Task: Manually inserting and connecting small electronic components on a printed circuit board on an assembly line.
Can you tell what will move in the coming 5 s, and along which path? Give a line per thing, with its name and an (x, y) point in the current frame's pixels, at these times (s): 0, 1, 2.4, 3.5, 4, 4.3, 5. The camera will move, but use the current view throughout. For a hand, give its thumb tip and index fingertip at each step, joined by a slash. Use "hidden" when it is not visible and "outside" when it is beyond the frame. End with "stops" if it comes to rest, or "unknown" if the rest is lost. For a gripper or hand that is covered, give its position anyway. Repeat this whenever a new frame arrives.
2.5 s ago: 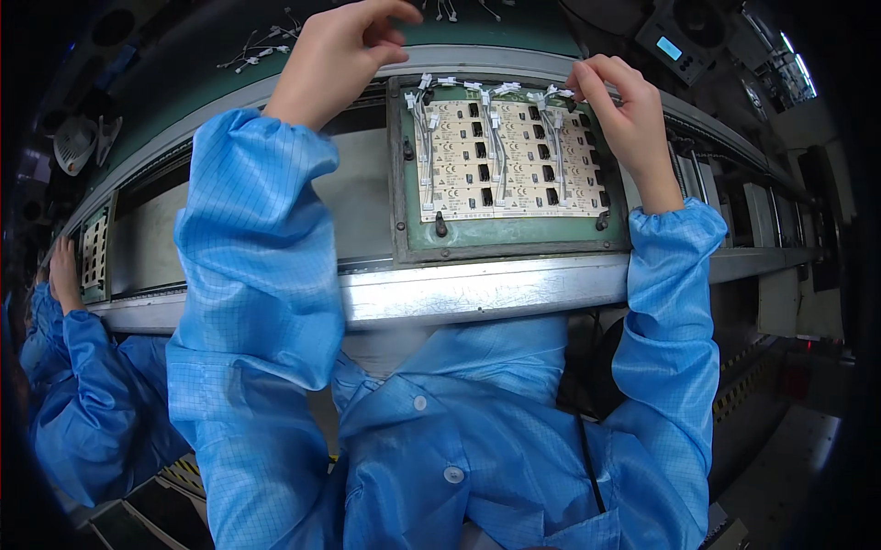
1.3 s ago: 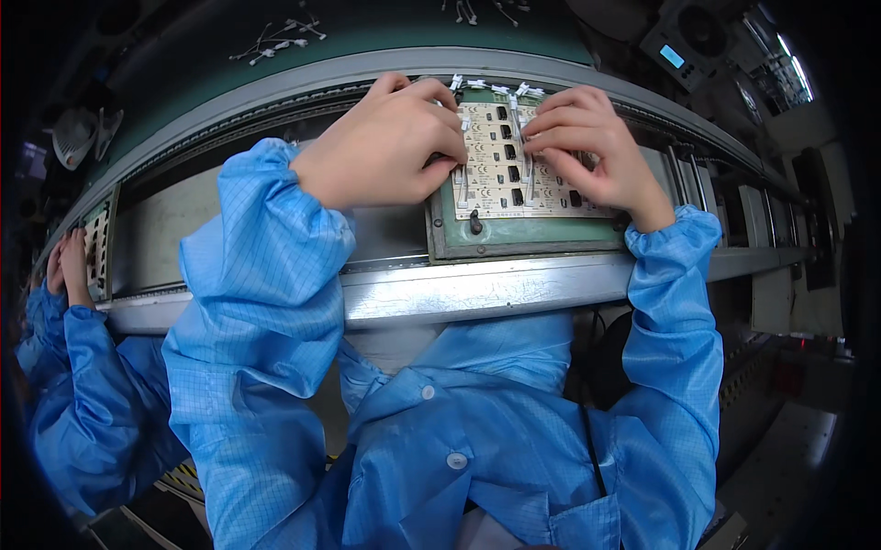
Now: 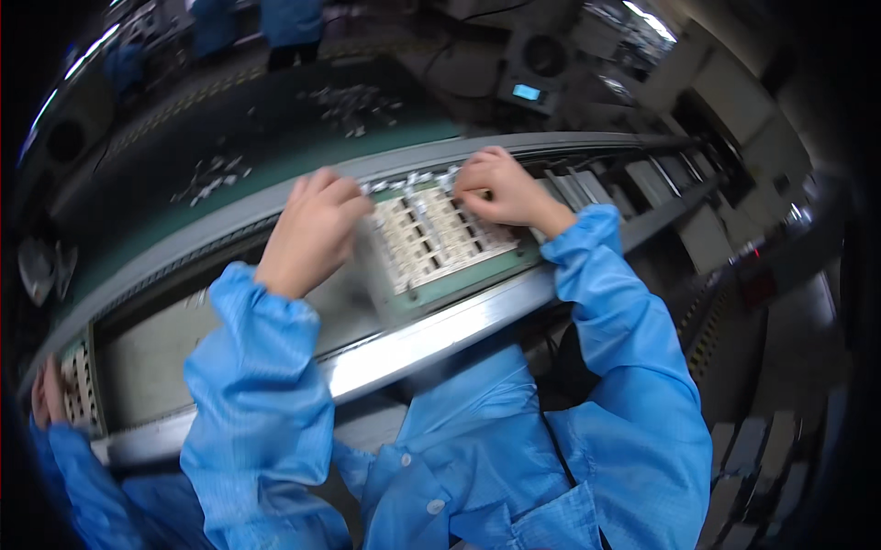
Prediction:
green pallet with circuit board panel: (443, 234) (454, 201) (656, 171) (679, 164) stops
left hand: (346, 224)/(364, 210) (338, 196)/(360, 165) (279, 215)/(283, 210) (238, 198)/(224, 180) (242, 204)/(249, 192) (183, 217)/(184, 209) (200, 205)/(195, 207)
right hand: (466, 196)/(459, 195) (369, 267)/(377, 260) (648, 188)/(643, 169) (625, 156)/(623, 143) (425, 143)/(411, 135) (303, 148)/(290, 139) (205, 188)/(197, 183)

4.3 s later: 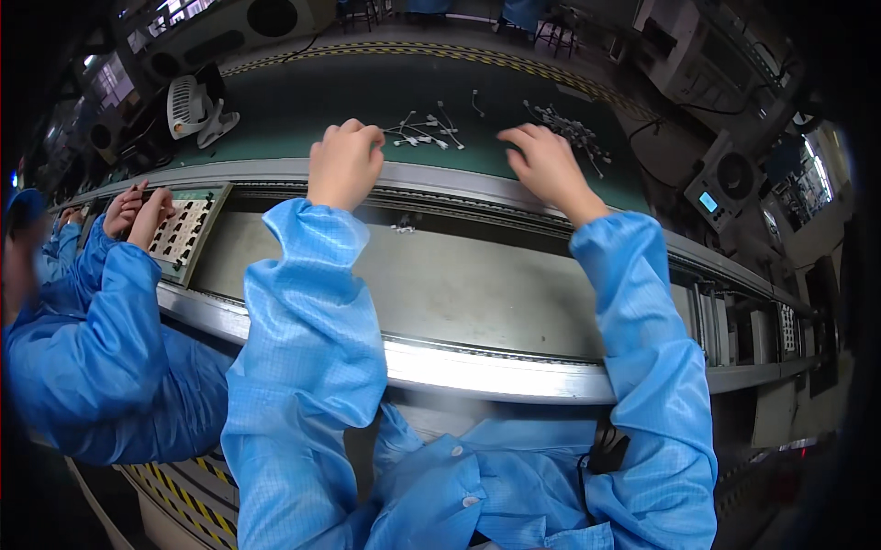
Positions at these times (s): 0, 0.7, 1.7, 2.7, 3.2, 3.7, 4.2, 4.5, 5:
green pallet with circuit board panel: (182, 230) (182, 230) (182, 230) (182, 230) (182, 230) (182, 230) (182, 230) (182, 230) (216, 220)
short white wire with connectors: hidden hidden (591, 220) (590, 205) (584, 198) (578, 192) (569, 179) stops
short white wire with connectors: hidden hidden hidden hidden (362, 99) (284, 178) hidden hidden hidden
left hand: (373, 152)/(376, 145) (396, 151)/(389, 150) (379, 133)/(379, 127) (386, 98)/(383, 90) (329, 85)/(327, 84) (270, 159)/(271, 155) (267, 179)/(268, 176) (220, 177)/(218, 176) (167, 185)/(161, 185)
right hand: (512, 154)/(502, 139) (396, 137)/(390, 128) (594, 194)/(589, 184) (586, 208)/(584, 203) (596, 211)/(593, 201) (592, 208)/(587, 196) (581, 203)/(577, 190) stops

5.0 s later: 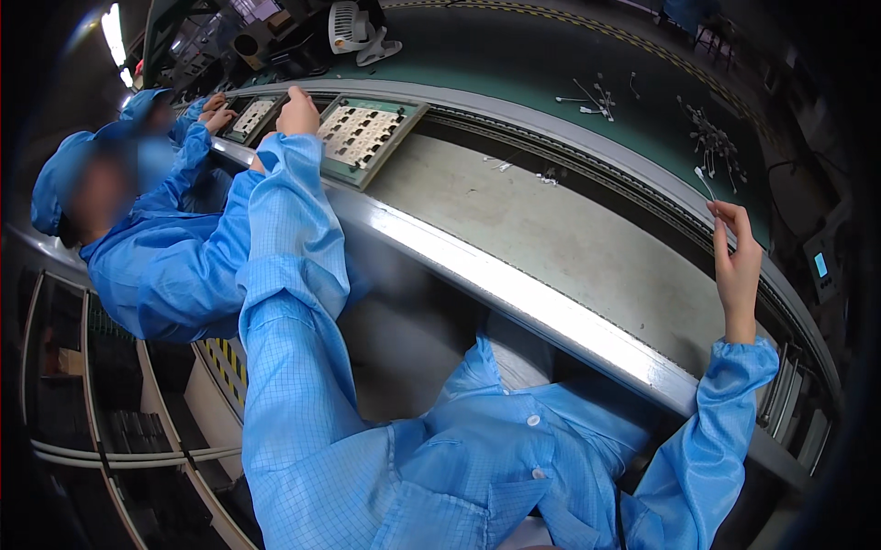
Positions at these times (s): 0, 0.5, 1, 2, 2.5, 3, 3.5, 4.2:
green pallet with circuit board panel: (358, 135) (345, 148) (540, 212) (509, 193) stops
short white wire with connectors: (708, 186) (701, 177) (698, 151) (513, 72) (512, 82) (520, 86) (517, 82) (512, 95)
short white wire with connectors: hidden hidden (449, 151) (473, 92) (472, 90) (467, 95) (470, 88) (488, 98)
left hand: (306, 96)/(299, 95) (307, 118)/(301, 118) (433, 143)/(431, 143) (444, 128)/(448, 126) (443, 124)/(450, 123) (431, 124)/(441, 126) (441, 113)/(465, 107) (410, 42)/(424, 31)
right hand: (720, 218)/(716, 206) (721, 219)/(718, 206) (719, 183)/(716, 170) (553, 100)/(558, 87) (551, 102)/(557, 93) (557, 106)/(560, 94) (542, 115)/(541, 107) (526, 136)/(533, 134)

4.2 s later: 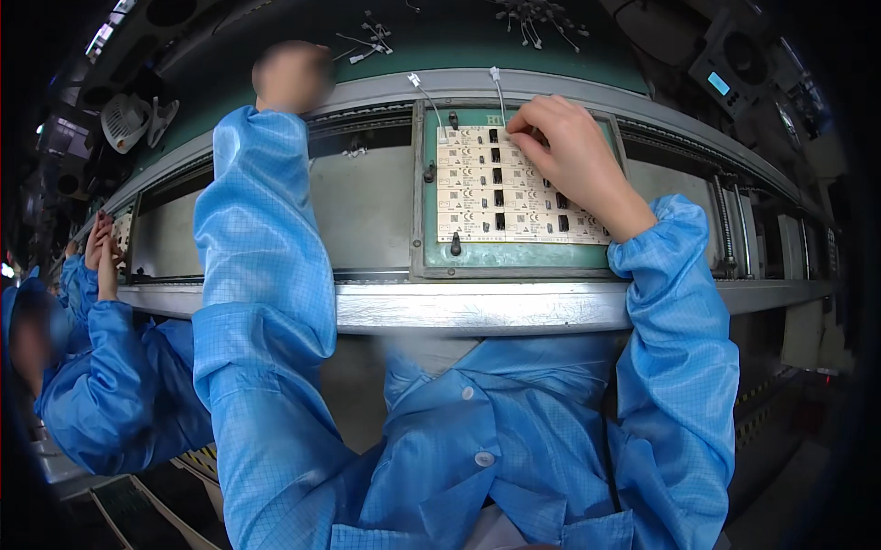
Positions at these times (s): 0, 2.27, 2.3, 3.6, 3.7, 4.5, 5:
short white wire with connectors: hidden (533, 47) (545, 59) (525, 107) (519, 104) (554, 84) (573, 98)
short white wire with connectors: hidden hidden hidden hidden hidden (380, 53) (417, 21)
left hand: (317, 71)/(326, 55) (428, 149)/(431, 146) (430, 150)/(432, 146) (417, 116)/(414, 109) (378, 67)/(375, 62) (362, 32)/(376, 22) (383, 27)/(380, 16)
right hand: (518, 133)/(521, 129) (561, 42)/(563, 42) (566, 48)/(569, 47) (526, 147)/(512, 135) (522, 143)/(508, 130) (557, 98)/(557, 91) (586, 135)/(587, 127)

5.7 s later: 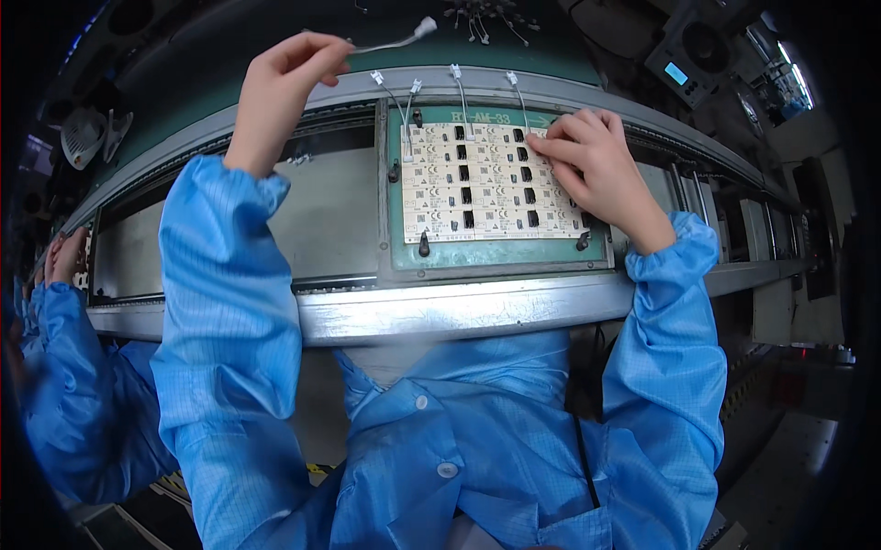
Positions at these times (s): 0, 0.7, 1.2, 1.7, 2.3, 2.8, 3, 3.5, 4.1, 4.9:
short white wire with connectors: (392, 44) (393, 112) (401, 124) (408, 130) (405, 134) (415, 130) stops
short white wire with connectors: hidden hidden hidden hidden hidden hidden (525, 77) (466, 103) (462, 111) (493, 108)
short white wire with connectors: hidden hidden hidden hidden hidden hidden hidden hidden (355, 40) (456, 131)
left hand: (342, 49)/(349, 48) (407, 160)/(404, 154) (403, 161)/(406, 149) (389, 181)/(391, 172) (386, 181)/(391, 173) (399, 184)/(394, 171) (331, 53)/(334, 42) (344, 45)/(344, 37) (355, 65)/(352, 46) (401, 194)/(407, 185)
right hand: (556, 154)/(536, 138) (487, 30)/(498, 28) outside (580, 41)/(581, 44) (576, 43)/(576, 49) (571, 62)/(572, 59) (531, 93)/(530, 81) (480, 145)/(482, 140) (490, 162)/(487, 154) (535, 27)/(536, 28)

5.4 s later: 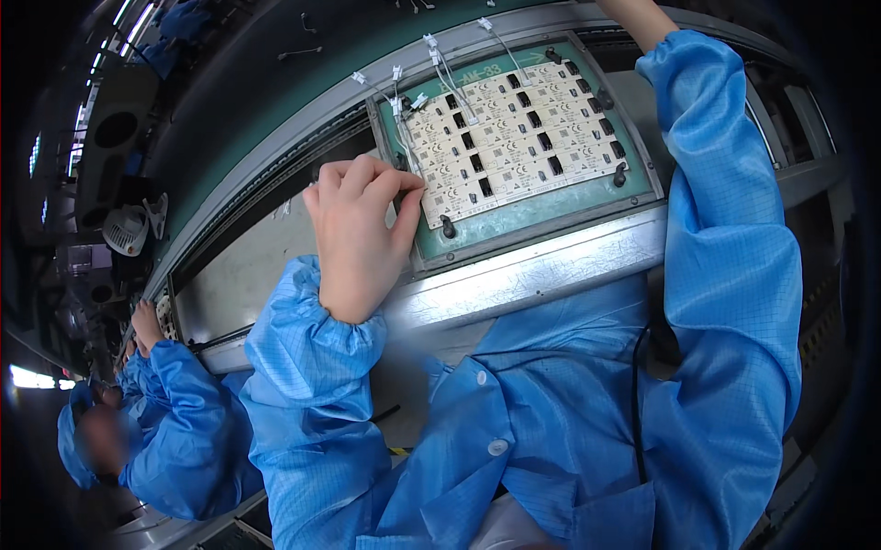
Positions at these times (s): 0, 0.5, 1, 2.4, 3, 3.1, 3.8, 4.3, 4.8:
short white wire with connectors: (406, 139) (403, 148) (412, 157) stops
short white wire with connectors: (300, 52) (300, 52) (311, 56) (389, 54) (461, 82) (466, 80) (461, 93) (459, 79) (462, 106)
left hand: (412, 198)/(414, 190) (414, 220)/(421, 197) (314, 65)/(316, 47) (403, 120)/(409, 102) (467, 130)/(470, 123) (473, 122)/(474, 115) (475, 134)/(466, 129) (475, 147)/(469, 140) (393, 28)/(404, 12)
right hand: outside outside (544, 74)/(532, 62) (478, 2)/outside outside outside outside outside (556, 82)/(552, 72)

